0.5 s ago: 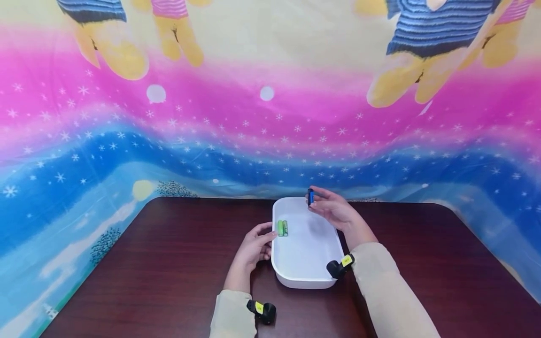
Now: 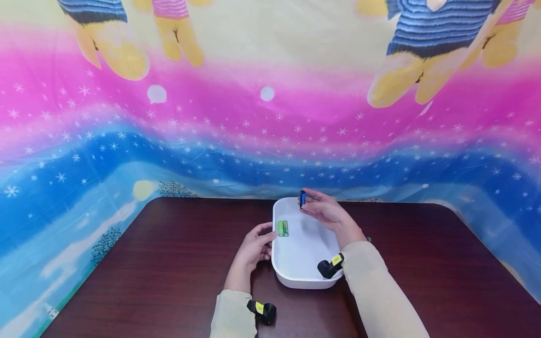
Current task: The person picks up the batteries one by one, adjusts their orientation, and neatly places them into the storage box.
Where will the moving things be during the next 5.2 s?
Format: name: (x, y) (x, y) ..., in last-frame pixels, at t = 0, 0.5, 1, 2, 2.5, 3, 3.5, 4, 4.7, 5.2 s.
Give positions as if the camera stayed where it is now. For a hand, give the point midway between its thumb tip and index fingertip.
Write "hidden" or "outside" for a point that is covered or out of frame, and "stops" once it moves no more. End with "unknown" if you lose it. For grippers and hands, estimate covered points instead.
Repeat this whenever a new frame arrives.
blue and black battery: (303, 198) (296, 199) (294, 204) (294, 213) (293, 217) (293, 227) stops
right hand: (307, 198) (301, 199) (297, 205) (296, 214) (296, 220) (294, 229) (293, 229) (293, 229) stops

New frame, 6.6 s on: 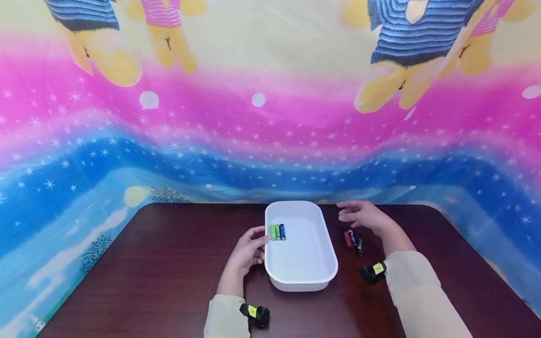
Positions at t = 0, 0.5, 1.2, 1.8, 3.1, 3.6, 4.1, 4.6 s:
black and green battery: (360, 246) (360, 246) (360, 245) (361, 244) (338, 210) (330, 207) (323, 207) (314, 201)
right hand: (341, 211) (358, 224) (363, 249) (363, 248) (342, 211) (334, 208) (327, 206) (318, 202)

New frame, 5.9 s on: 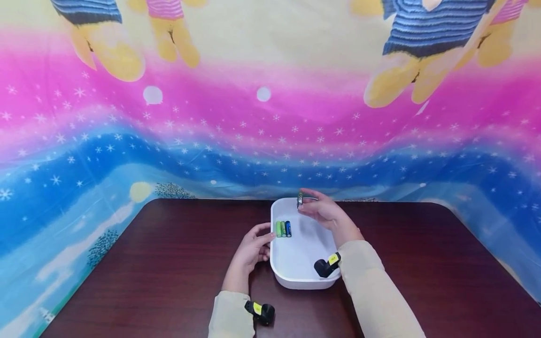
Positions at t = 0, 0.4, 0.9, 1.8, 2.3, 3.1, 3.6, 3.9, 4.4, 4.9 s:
black and green battery: (300, 199) (298, 203) (297, 211) (296, 219) (294, 227) stops
right hand: (303, 199) (302, 202) (299, 212) (298, 223) (296, 229) (296, 229) (299, 228) (302, 220) (335, 195) (358, 221)

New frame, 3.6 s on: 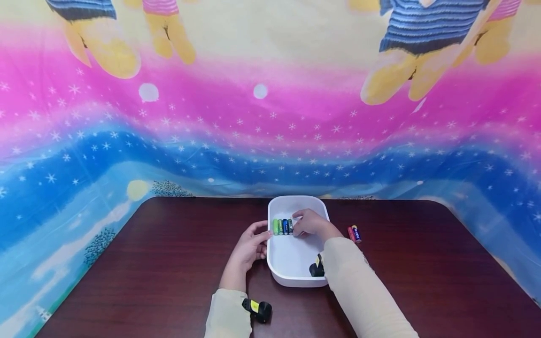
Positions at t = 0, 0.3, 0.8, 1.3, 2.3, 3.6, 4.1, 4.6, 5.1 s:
blue battery with yellow tip: (356, 233) (356, 233) (356, 233) (356, 233) (357, 234) (358, 213) (338, 206) (324, 197) (312, 195)
right hand: (296, 226) (300, 218) (332, 193) (355, 218) (360, 236) (361, 214) (342, 206) (327, 197) (317, 195)

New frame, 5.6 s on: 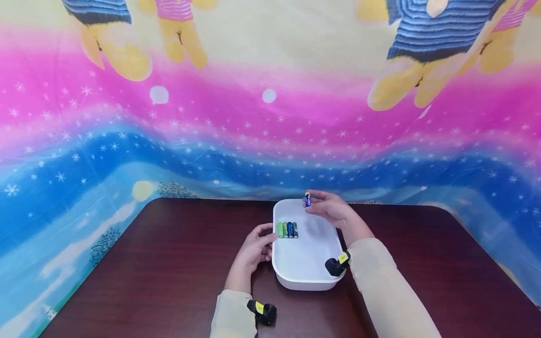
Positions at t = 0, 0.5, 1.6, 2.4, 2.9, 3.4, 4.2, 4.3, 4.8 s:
blue battery with yellow tip: (308, 200) (303, 209) (301, 227) stops
right hand: (311, 200) (306, 210) (304, 229) (303, 231) (303, 232) (303, 232) (339, 200) (348, 209) (360, 234)

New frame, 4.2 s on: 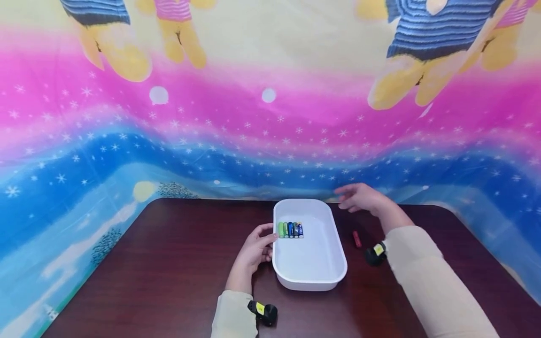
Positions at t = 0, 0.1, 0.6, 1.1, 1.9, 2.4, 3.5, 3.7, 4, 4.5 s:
red battery: (357, 238) (357, 238) (357, 238) (357, 239) (355, 226) (347, 207) (316, 204) (316, 204) (314, 206) (309, 211)
right hand: (339, 200) (349, 209) (361, 234) (359, 240) (357, 227) (349, 208) (320, 203) (318, 203) (316, 206) (311, 213)

